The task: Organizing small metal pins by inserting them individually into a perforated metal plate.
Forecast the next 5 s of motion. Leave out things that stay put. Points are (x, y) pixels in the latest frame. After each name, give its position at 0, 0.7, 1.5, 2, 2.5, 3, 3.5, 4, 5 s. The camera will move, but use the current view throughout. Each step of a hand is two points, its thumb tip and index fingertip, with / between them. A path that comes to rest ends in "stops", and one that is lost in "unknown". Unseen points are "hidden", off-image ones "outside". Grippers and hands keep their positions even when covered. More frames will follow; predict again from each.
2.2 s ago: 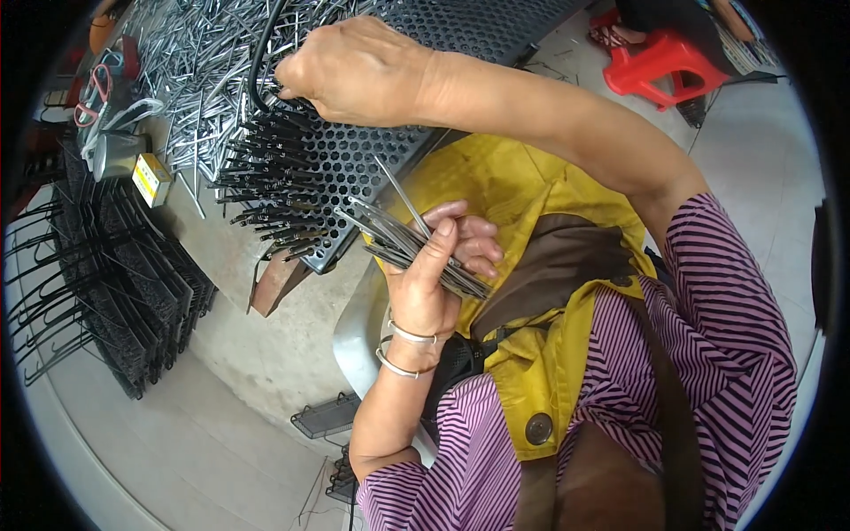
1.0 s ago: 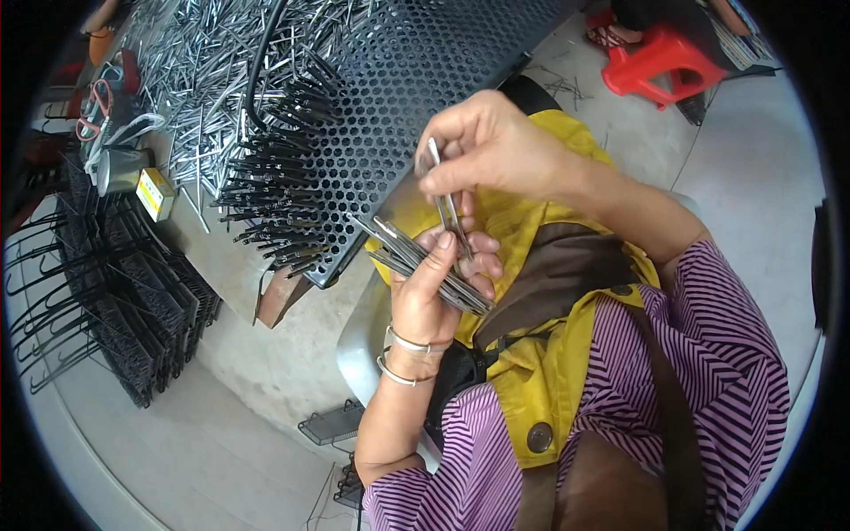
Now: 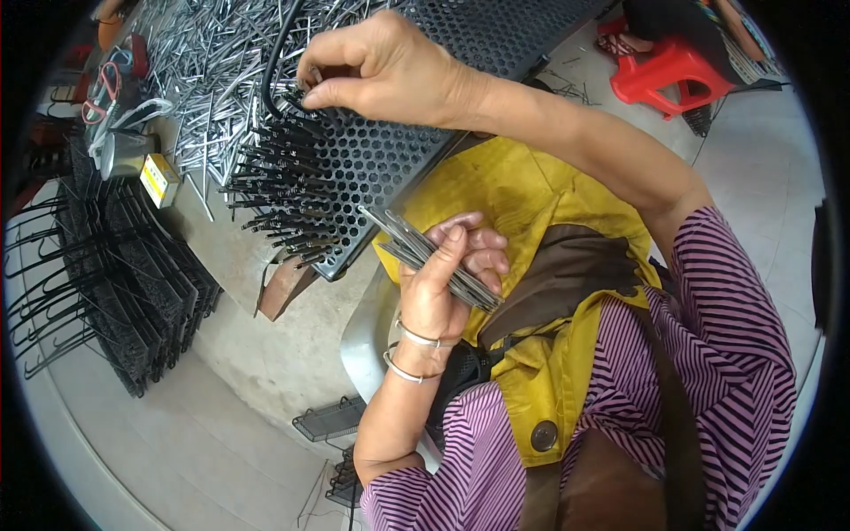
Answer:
bundle of metal pins: (432, 260) (441, 259) (476, 293) (431, 283) (441, 287) (421, 282) (434, 284) stops
few silver metal pins: hidden hidden hidden hidden (455, 264) (400, 124) (349, 86) (322, 107) hidden
left hand: (455, 228)/(477, 217) (470, 232)/(487, 223) (507, 277)/(518, 268) (458, 266)/(476, 257) (469, 277)/(488, 269) (437, 254)/(453, 248) (454, 256)/(470, 251) stops
right hand: (312, 93)/(312, 82) (300, 115)/(310, 98) (313, 119)/(308, 117) (291, 117)/(298, 103) (446, 264)/(442, 254) (436, 71)/(425, 70) (355, 45)/(348, 43) (307, 85)/(299, 76) (289, 120)/(301, 110)

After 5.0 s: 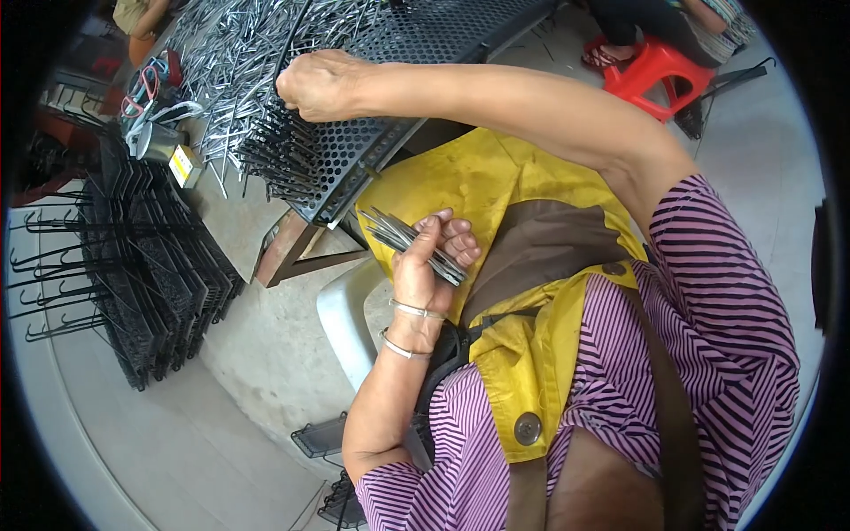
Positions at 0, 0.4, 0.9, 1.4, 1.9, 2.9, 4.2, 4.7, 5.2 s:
few silver metal pins: hidden hidden (445, 227) (431, 210) (437, 215) (340, 70) hidden hidden hidden
left hand: (430, 217)/(448, 216) (434, 218)/(455, 210) (436, 221)/(452, 214) (433, 222)/(438, 218) (435, 223)/(440, 217) (426, 223)/(436, 221) (426, 220)/(437, 220) (428, 223)/(439, 219) (421, 219)/(431, 215)
right hand: (293, 103)/(303, 98) (340, 164)/(358, 154) (423, 190)/(426, 185) (424, 193)/(423, 192) (429, 210)/(433, 210) (331, 56)/(330, 53) (312, 79)/(314, 78) (301, 92)/(296, 90) (336, 112)/(362, 101)

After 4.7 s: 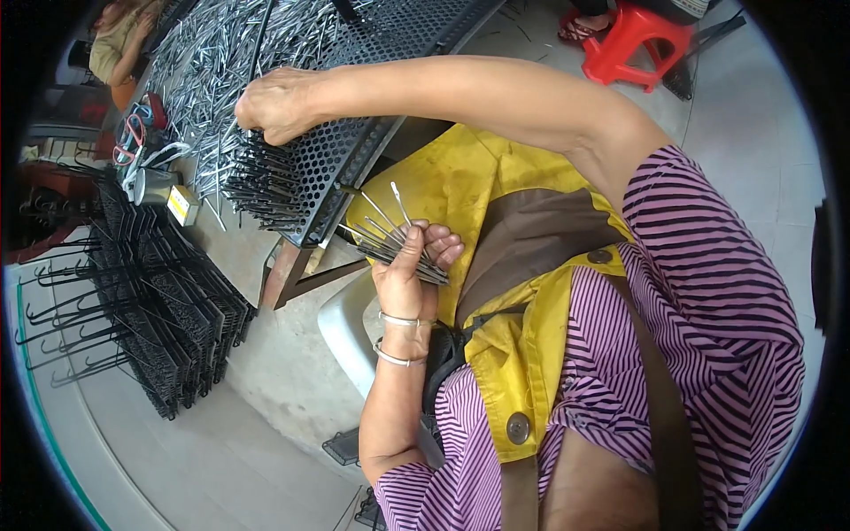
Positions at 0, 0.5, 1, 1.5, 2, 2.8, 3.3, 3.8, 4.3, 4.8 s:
few silver metal pins: hidden hidden (417, 220) (319, 104) (291, 122) (290, 137) hidden hidden hidden hidden
left hand: (412, 230)/(424, 224) (405, 228)/(415, 222) (431, 233)/(449, 224) (403, 225)/(423, 212) (408, 222)/(427, 208) unknown
right hand: (273, 124)/(268, 123) (308, 139)/(332, 122) (394, 205)/(396, 208) (312, 99)/(304, 95) (284, 111)/(273, 112) (288, 127)/(276, 130) (282, 142)/(282, 139) (283, 147)/(281, 146) (324, 163)/(324, 150) (396, 220)/(401, 223)

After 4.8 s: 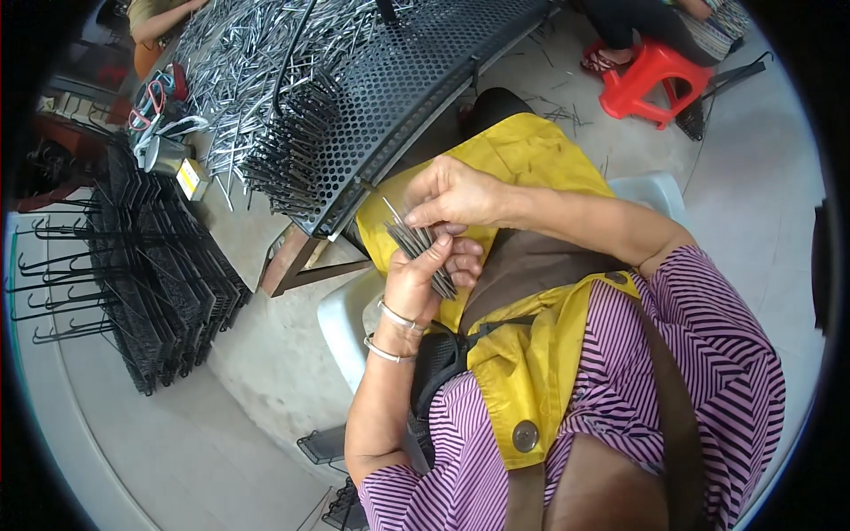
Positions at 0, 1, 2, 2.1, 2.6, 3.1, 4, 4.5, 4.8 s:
bundle of metal pins: (422, 258) (430, 278) (424, 259) (423, 258) (419, 260) (420, 260) (425, 258) stops
few silver metal pins: (422, 231) (323, 118) (304, 123) hidden hidden hidden hidden hidden hidden
left hand: (443, 233)/(462, 231) (452, 266)/(453, 254) (438, 244)/(444, 225) (436, 243)/(442, 224) (437, 246)/(441, 223) (435, 246)/(438, 225) (437, 241)/(442, 231) stops
right hand: (410, 222)/(415, 225) (318, 100)/(310, 92) (300, 120)/(292, 106) (296, 132)/(294, 126) (307, 136)/(305, 132) (288, 151)/(286, 143) (323, 159)/(345, 139) (336, 139)/(344, 131) (332, 134)/(345, 131)

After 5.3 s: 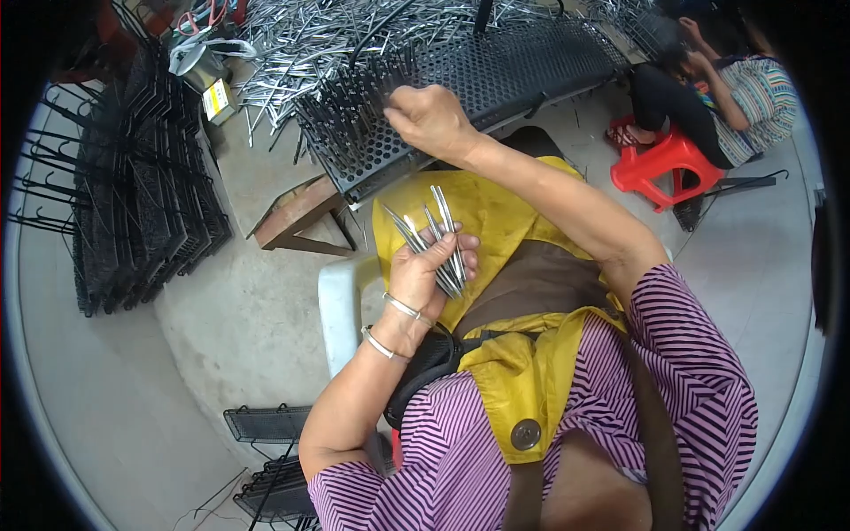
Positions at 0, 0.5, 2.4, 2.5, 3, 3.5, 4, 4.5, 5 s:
bundle of metal pins: (433, 247) (421, 249) (412, 250) (413, 251) (412, 247) (410, 249) (412, 251) (411, 247) (421, 248)
few silver metal pins: hidden hidden (422, 233) (424, 232) (441, 222) (391, 105) (378, 114) hidden hidden
left hand: (452, 235)/(456, 226) (444, 229)/(454, 217) (428, 226)/(440, 220) (429, 226)/(441, 219) (430, 223)/(449, 218) (424, 221)/(445, 217) (428, 223)/(449, 218) (428, 220)/(448, 215) (439, 225)/(462, 219)
right hand: (389, 111)/(402, 113) (421, 197)/(428, 197) (379, 113)/(383, 99) (385, 119)/(390, 103) (431, 178)/(431, 179) (402, 69)/(400, 67) (373, 93)/(374, 84) (358, 117)/(367, 118) (377, 177)/(388, 173)

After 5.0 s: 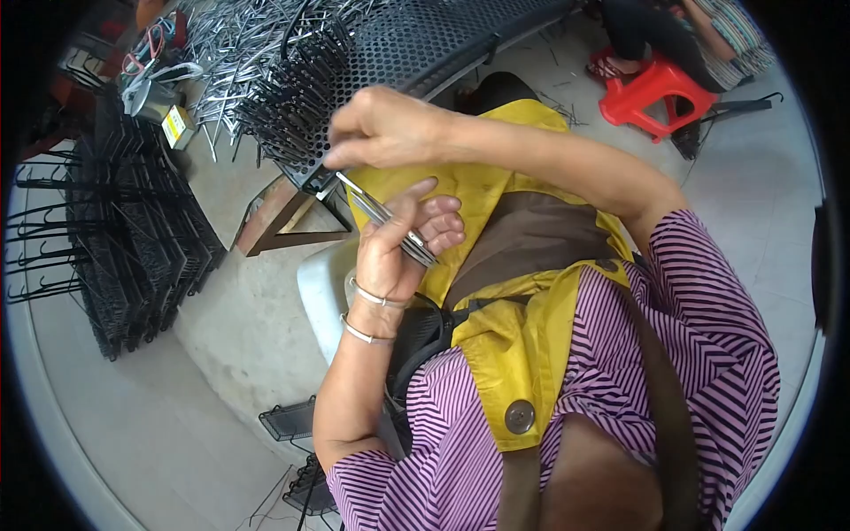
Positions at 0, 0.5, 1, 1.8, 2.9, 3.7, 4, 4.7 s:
bundle of metal pins: (392, 224) (401, 230) (399, 229) (399, 227) (393, 227) (385, 229) (387, 231) (340, 108)
silver metal pin: (368, 199) (397, 155) (315, 110) hidden hidden hidden hidden hidden
silver metal pin: hidden hidden hidden (384, 208) (345, 110) hidden hidden hidden
left hand: (403, 197)/(431, 184) (403, 197)/(436, 186) (398, 196)/(429, 183) (398, 194)/(430, 179) (393, 193)/(432, 178) (360, 192)/(410, 172) (368, 188)/(426, 170) (349, 186)/(439, 169)
right hand: (330, 163)/(344, 155) (374, 115)/(377, 126) (304, 79)/(301, 72) (309, 117)/(305, 111) (335, 64)/(335, 58) (390, 191)/(355, 178) (443, 253)/(412, 248) (354, 83)/(344, 85)

